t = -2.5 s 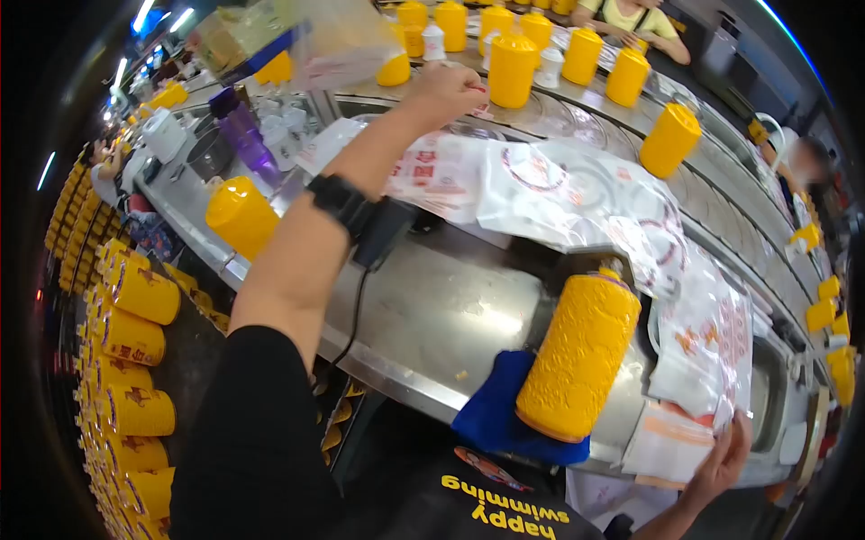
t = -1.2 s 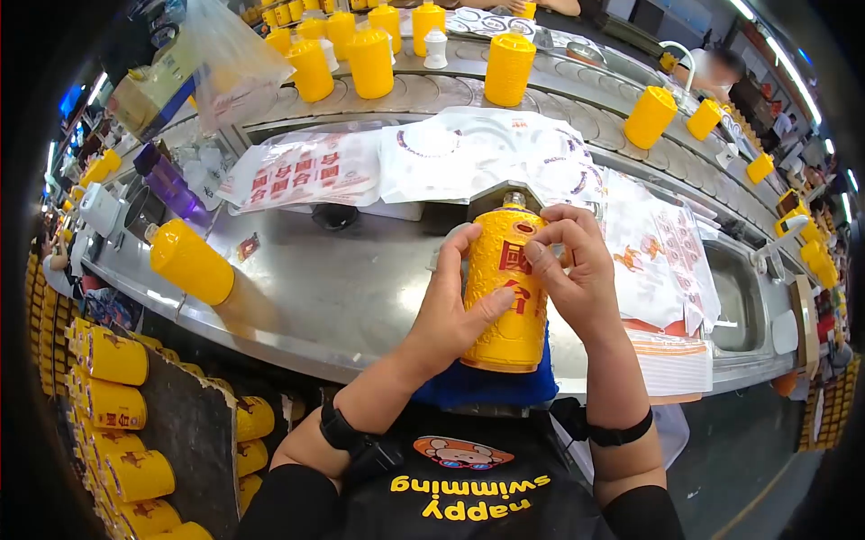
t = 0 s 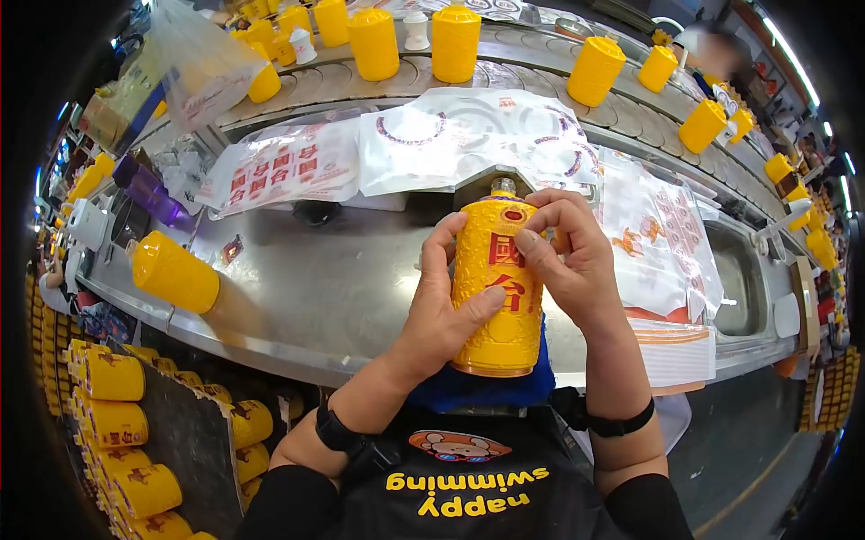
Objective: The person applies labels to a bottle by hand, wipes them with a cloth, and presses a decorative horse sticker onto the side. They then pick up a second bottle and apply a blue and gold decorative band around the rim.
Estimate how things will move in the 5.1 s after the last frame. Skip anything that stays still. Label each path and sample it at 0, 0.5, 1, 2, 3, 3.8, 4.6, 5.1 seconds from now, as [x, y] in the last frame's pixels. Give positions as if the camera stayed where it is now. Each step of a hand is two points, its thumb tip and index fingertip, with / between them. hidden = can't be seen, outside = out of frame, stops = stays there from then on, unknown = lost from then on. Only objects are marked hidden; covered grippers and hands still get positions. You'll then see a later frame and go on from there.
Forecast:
left hand: [501, 291]/[466, 222] [500, 288]/[465, 221] [481, 276]/[462, 219] [493, 289]/[464, 223] stops
right hand: [523, 235]/[533, 228] [535, 278]/[542, 232] [544, 280]/[544, 235] [513, 273]/[516, 223] [513, 283]/[515, 236] [519, 288]/[525, 234] [518, 324]/[521, 268] [516, 333]/[519, 276]

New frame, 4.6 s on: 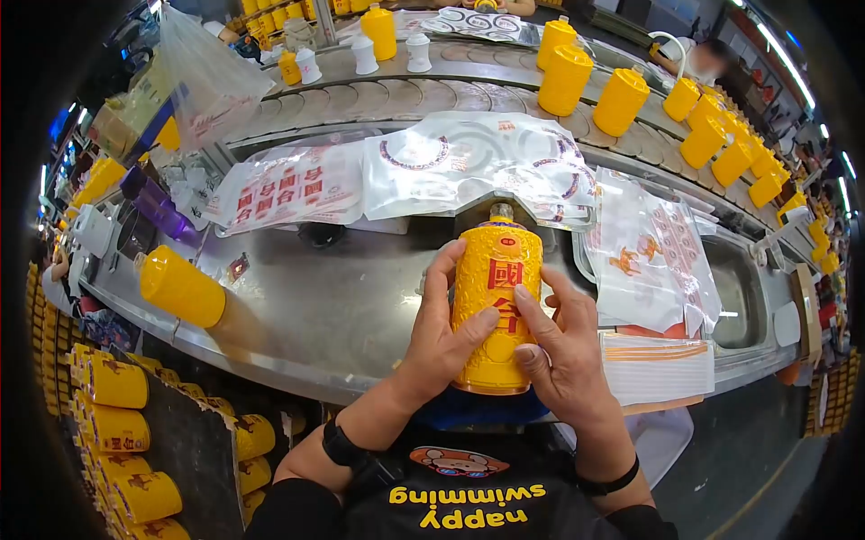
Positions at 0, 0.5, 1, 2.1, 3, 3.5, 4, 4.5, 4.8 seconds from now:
yellow scraper card: hidden hidden hidden hidden hidden [550, 207] [568, 278] [565, 270] [567, 267]
right hand: [515, 345]/[518, 292] [513, 354]/[516, 299] [523, 365]/[530, 310] [514, 373]/[517, 320] [557, 332]/[575, 273] [552, 187]/[556, 171] [576, 257]/[577, 239] [565, 246]/[562, 222] [564, 243]/[560, 221]

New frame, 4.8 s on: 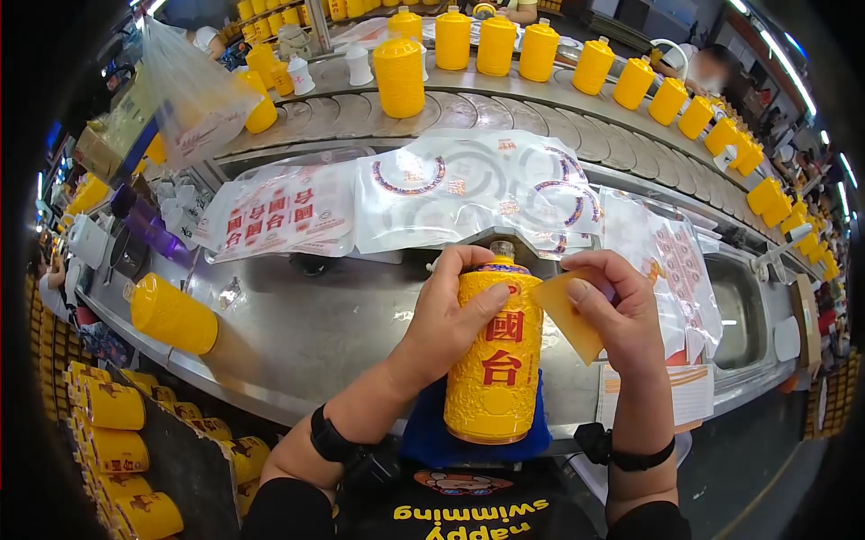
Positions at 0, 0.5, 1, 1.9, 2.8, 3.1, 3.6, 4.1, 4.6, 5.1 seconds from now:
yellow scraper card: [570, 316] [562, 304] [552, 301] [554, 289] [555, 337] [558, 313] [543, 283] [515, 365] [553, 374] hidden
left hand: [502, 288]/[489, 264] [506, 291]/[490, 265] [502, 289]/[491, 261] [495, 288]/[478, 254] [497, 291]/[492, 253] [490, 359]/[510, 298] [454, 310]/[446, 277] [493, 302]/[475, 264] [504, 422]/[528, 349] [481, 426]/[462, 355]
right hand: [569, 291]/[565, 265] [570, 277]/[568, 255] [547, 331]/[521, 292] [555, 267]/[557, 238] [566, 312]/[561, 298] [561, 311]/[569, 289] [548, 266]/[550, 251] [525, 390]/[518, 383] [561, 347]/[560, 337] [523, 304]/[533, 292]

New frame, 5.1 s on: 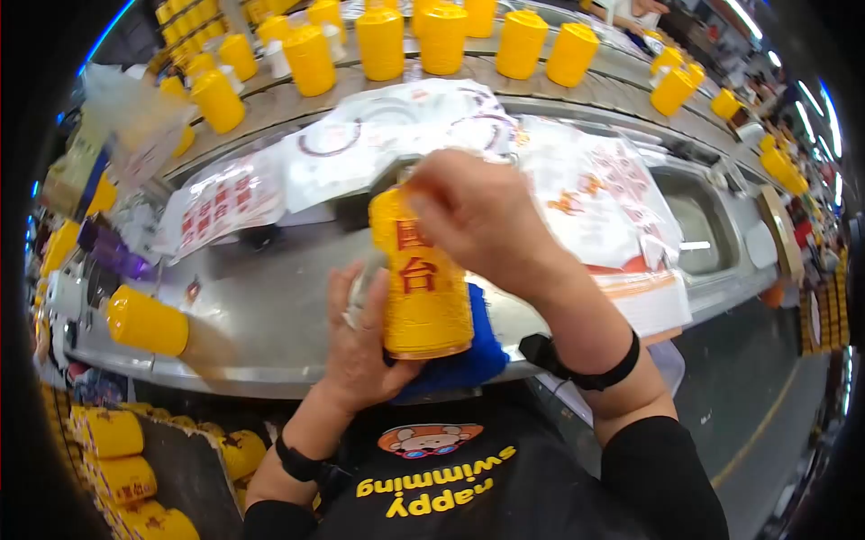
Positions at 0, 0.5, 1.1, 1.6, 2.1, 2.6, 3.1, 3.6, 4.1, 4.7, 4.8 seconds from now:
round green and white sticker: hidden hidden hidden hidden [615, 150] [540, 140] [423, 307] stops
left hand: [428, 351]/[380, 270] [442, 355]/[370, 254] [442, 358]/[372, 252] [446, 352]/[372, 249] [444, 357]/[372, 252] [438, 355]/[373, 257] [410, 328]/[369, 256] [412, 326]/[368, 260] [411, 324]/[369, 259] [400, 326]/[370, 260] [398, 325]/[372, 261]
right hand: [414, 200]/[422, 188] [656, 190]/[660, 189] [661, 192]/[666, 192] [657, 198]/[665, 199] [612, 154]/[624, 155] [541, 141]/[548, 134] [428, 317]/[445, 317] [430, 308]/[455, 300] [437, 308]/[460, 301] [449, 319]/[467, 309] [451, 319]/[470, 308]

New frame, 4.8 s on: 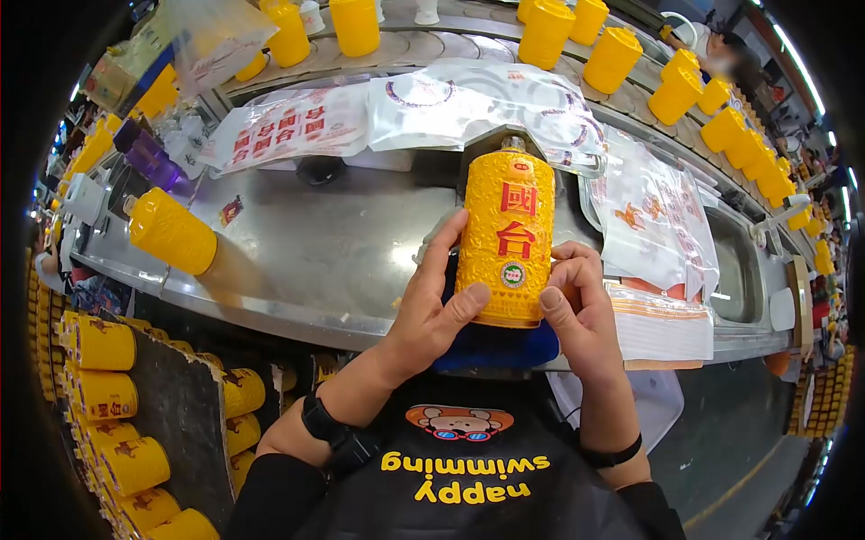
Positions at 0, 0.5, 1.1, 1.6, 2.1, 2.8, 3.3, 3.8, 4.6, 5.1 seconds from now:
left hand: [484, 287]/[462, 218] [482, 286]/[462, 218] [478, 296]/[455, 217] [485, 332]/[460, 225] [477, 297]/[461, 221] [463, 279]/[463, 221] [486, 292]/[464, 222] [487, 289]/[463, 219] [460, 275]/[462, 218] [481, 288]/[464, 221]

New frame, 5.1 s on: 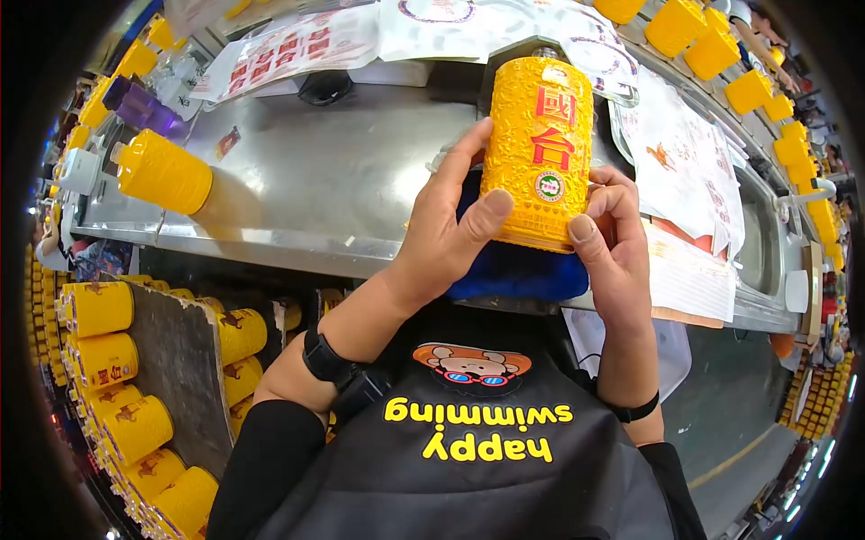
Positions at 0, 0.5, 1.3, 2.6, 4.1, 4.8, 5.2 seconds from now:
yellow embossed bottle: [537, 151] [539, 150] [541, 148] [560, 137] [562, 139] [543, 131] [541, 139]
yellow scraper card: hidden [574, 217] [598, 245] [620, 192] [640, 188] [624, 111] [625, 150]
left hand: [512, 199]/[489, 128] [531, 206]/[489, 124] [527, 212]/[487, 127] [544, 240]/[554, 176] [584, 284]/[596, 210] [512, 81]/[497, 68] [543, 85]/[522, 69]
right hand: [573, 219]/[585, 214] [589, 209]/[605, 167] [613, 221]/[612, 205] [632, 171]/[633, 150] [647, 175]/[649, 155] [637, 83]/[634, 79] [638, 129]/[637, 120]

